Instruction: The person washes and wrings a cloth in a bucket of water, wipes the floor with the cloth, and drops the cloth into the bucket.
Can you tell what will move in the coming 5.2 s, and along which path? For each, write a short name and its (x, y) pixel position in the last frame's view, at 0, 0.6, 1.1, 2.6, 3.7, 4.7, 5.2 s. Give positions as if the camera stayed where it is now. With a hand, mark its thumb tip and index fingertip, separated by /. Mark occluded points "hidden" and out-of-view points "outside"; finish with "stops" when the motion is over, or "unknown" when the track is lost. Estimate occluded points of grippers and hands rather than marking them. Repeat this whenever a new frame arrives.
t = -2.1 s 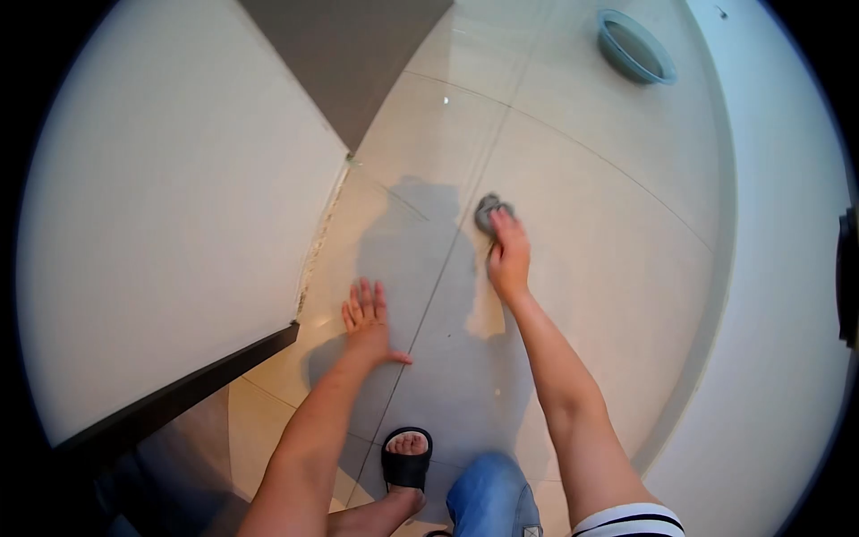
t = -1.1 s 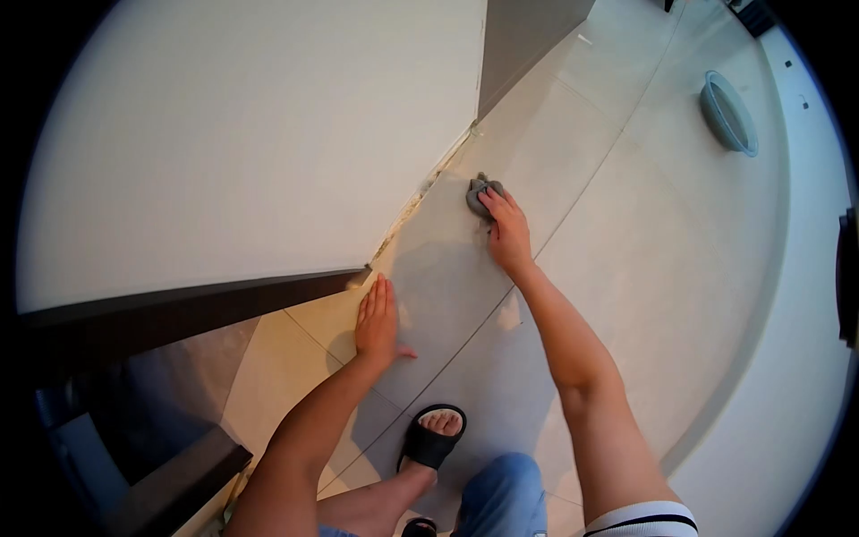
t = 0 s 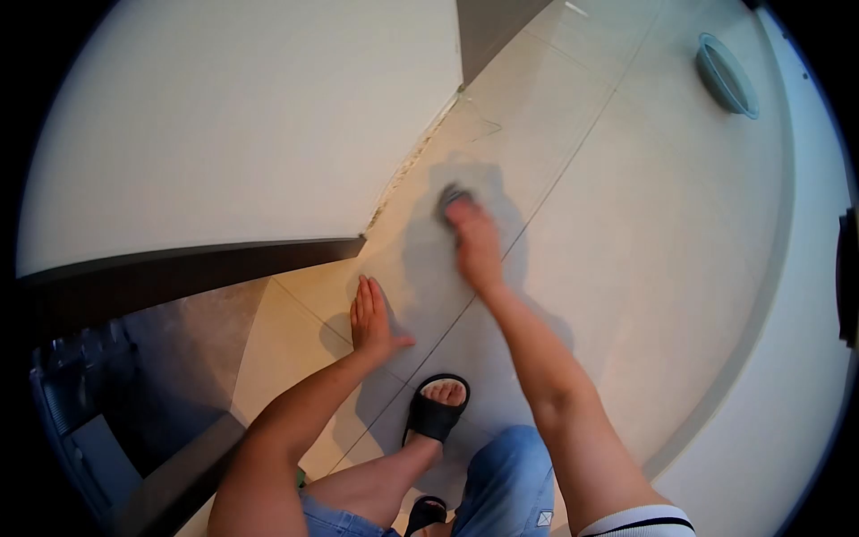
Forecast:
gray cleaning cloth: (455, 204) (499, 305) (500, 386) (576, 472) (561, 493) (593, 454) (623, 477)
left hand: (408, 341)/(369, 277) (378, 353)/(361, 286) (384, 356)/(381, 299) (510, 471)/(551, 455) (523, 490)/(559, 481) (524, 452)/(566, 435) (526, 475)/(575, 458)
right hand: (461, 245)/(447, 225) (521, 321)/(500, 302) (513, 399)/(504, 383) (573, 482)/(576, 473) (556, 503)/(562, 495) (591, 461)/(591, 456) (604, 487)/(620, 480)

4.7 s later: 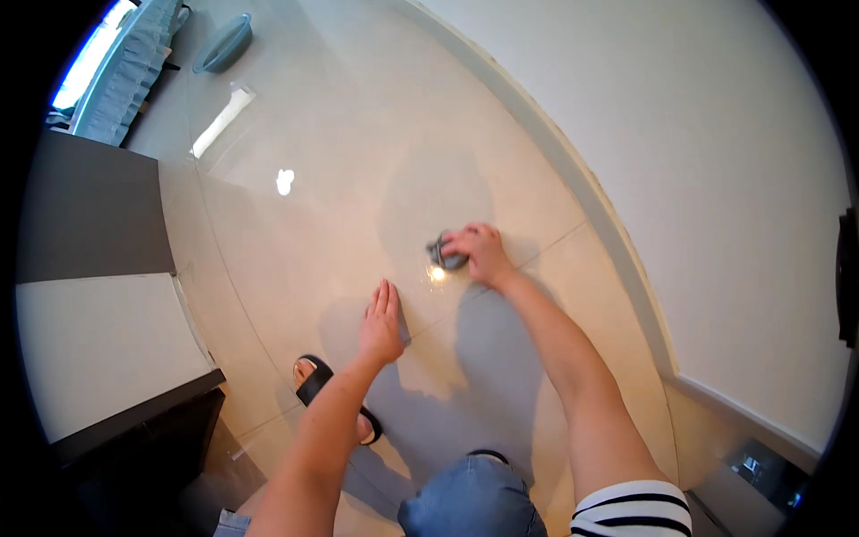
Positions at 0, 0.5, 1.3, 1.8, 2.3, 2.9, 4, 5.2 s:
gray cleaning cloth: (448, 252) (521, 208) (582, 269) (632, 318) (632, 377) (644, 458) (627, 447) (606, 470)
left hand: (398, 338)/(390, 285) (443, 345)/(436, 279) (496, 348)/(510, 280) (511, 363)/(551, 301) (572, 413)/(620, 372) (574, 433)/(624, 407) (572, 433)/(626, 420) (589, 457)/(635, 448)
right hand: (468, 255)/(448, 255) (534, 238)/(523, 213) (587, 304)/(580, 283) (615, 342)/(633, 321) (625, 406)/(637, 387) (629, 463)/(646, 462) (609, 467)/(626, 456) (591, 481)/(598, 476)

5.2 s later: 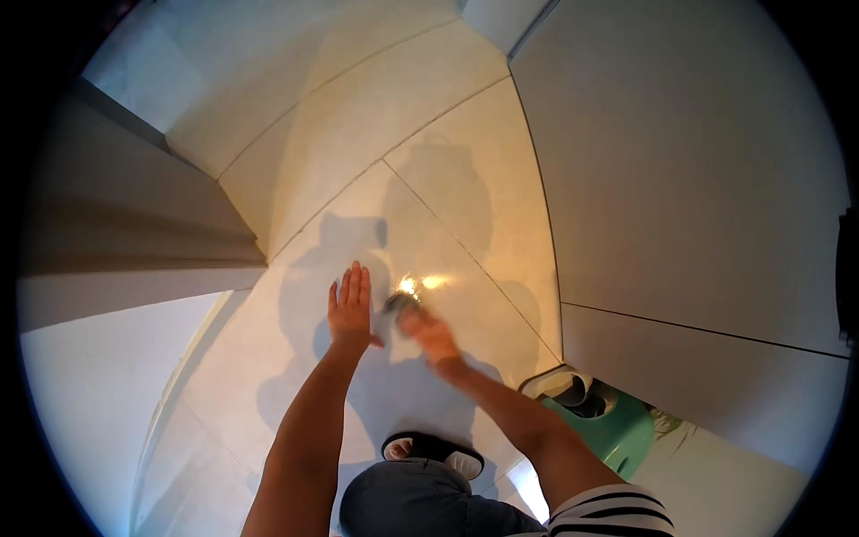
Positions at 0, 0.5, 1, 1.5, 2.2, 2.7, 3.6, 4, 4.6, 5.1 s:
gray cleaning cloth: (403, 306) (336, 336) (308, 288) (329, 371) (270, 422) (300, 488) (336, 490) (320, 450) (399, 352) (398, 416)
left hand: (377, 345)/(362, 272) (326, 385)/(307, 345) (292, 424)/(264, 391) (309, 477)/(282, 453) (282, 483)/(252, 467) (281, 498)/(257, 481) (317, 489)/(303, 472) (345, 488)/(322, 469) (402, 428)/(363, 399) (404, 442)/(364, 406)
right hand: (418, 329)/(411, 316) (363, 347)/(351, 338) (336, 317)/(310, 301) (354, 381)/(328, 370) (298, 425)/(273, 425) (313, 481)/(303, 489) (352, 487)/(331, 489) (349, 460)/(317, 453) (405, 369)/(390, 350) (424, 423)/(402, 416)

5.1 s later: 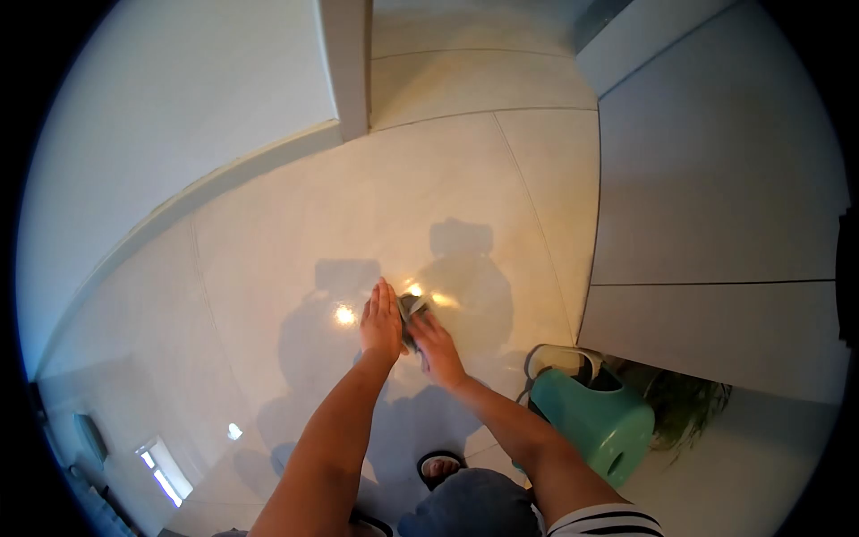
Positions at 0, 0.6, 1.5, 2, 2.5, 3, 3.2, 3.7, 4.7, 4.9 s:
gray cleaning cloth: (412, 317) (317, 366) (299, 385) (211, 399) (240, 480) (262, 486) (241, 466) (273, 502) (277, 536) outside
left hand: (402, 352)/(387, 287) (293, 399)/(282, 360) (279, 471)/(248, 446) (264, 494)/(234, 480) (264, 515)/(238, 508) (266, 522)/(241, 518) (267, 521)/(240, 517) (271, 522)/(246, 519) outside outside
right hand: (433, 339)/(418, 315) (338, 362)/(326, 347) (321, 401)/(298, 389) (222, 413)/(208, 402) (258, 483)/(238, 483) (266, 485)/(261, 493) (237, 460)/(229, 465) (268, 495)/(266, 499) (274, 532)/(274, 535) (271, 533)/outside

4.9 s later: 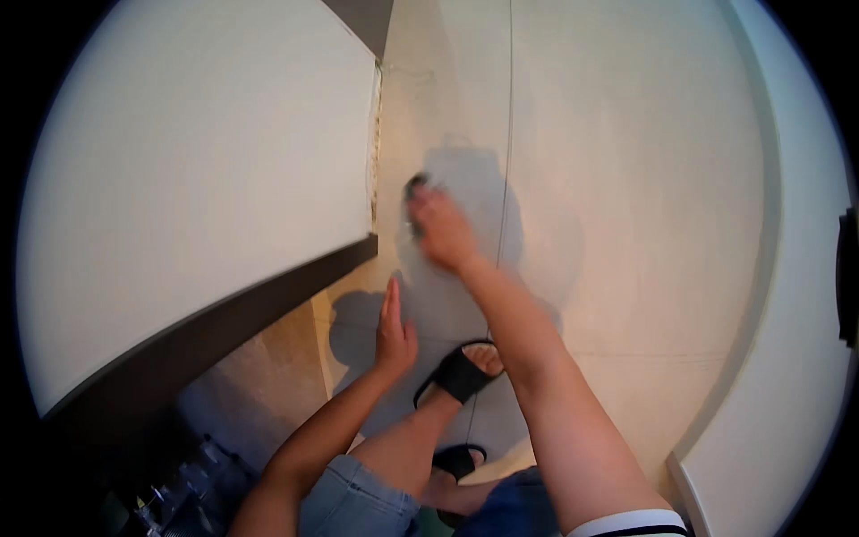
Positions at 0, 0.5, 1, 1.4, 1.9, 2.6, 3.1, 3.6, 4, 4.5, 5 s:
gray cleaning cloth: (419, 200) (576, 272) (572, 384) (612, 392) (609, 252) (548, 299) (605, 343) (540, 337) (427, 338) (489, 322) (653, 339)
left hand: (406, 323)/(394, 283) (464, 377)/(446, 335) (513, 454)/(504, 424) (524, 464)/(514, 437) (483, 398)/(449, 353) (520, 386)/(509, 338) (521, 376)/(515, 330) (449, 419)/(441, 394) (423, 417)/(406, 395) (445, 412)/(438, 388) unknown
right hand: (430, 233)/(418, 211) (574, 301)/(569, 261) (579, 388)/(577, 375) (619, 397)/(615, 384) (589, 265)/(601, 245) (554, 308)/(544, 287) (596, 361)/(598, 341) (534, 359)/(529, 342) (436, 362)/(420, 349) (493, 342)/(485, 327) (639, 347)/(647, 326)

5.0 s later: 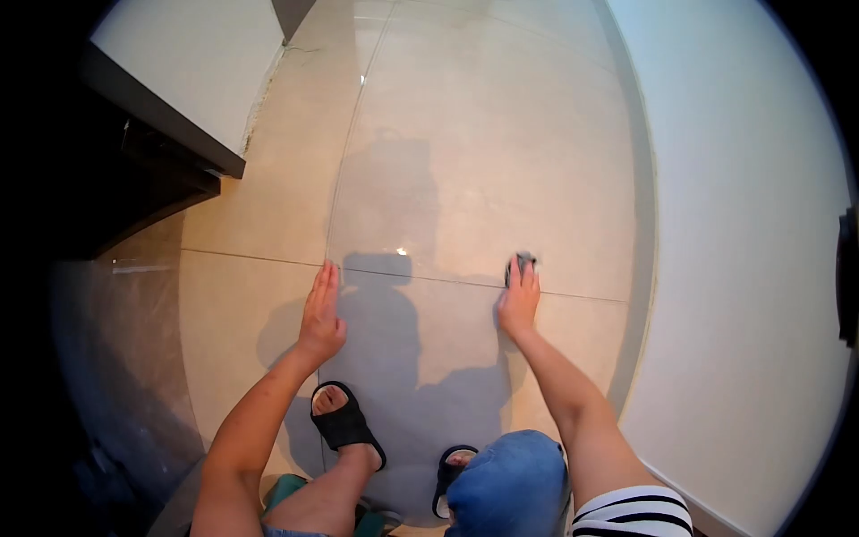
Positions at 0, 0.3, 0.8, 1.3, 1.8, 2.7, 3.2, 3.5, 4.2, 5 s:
gray cleaning cloth: (521, 267) (405, 240) (542, 307) (491, 354) (437, 291) (448, 297) (449, 321) (493, 345) (438, 471) (372, 295)
right hand: (507, 281)/(510, 252) (410, 263)/(406, 246) (530, 324)/(532, 297) (475, 381)/(471, 362) (439, 325)/(424, 309) (454, 322)/(450, 284) (454, 330)/(449, 324) (487, 336)/(485, 328) (445, 469)/(435, 435) (366, 316)/(369, 279)

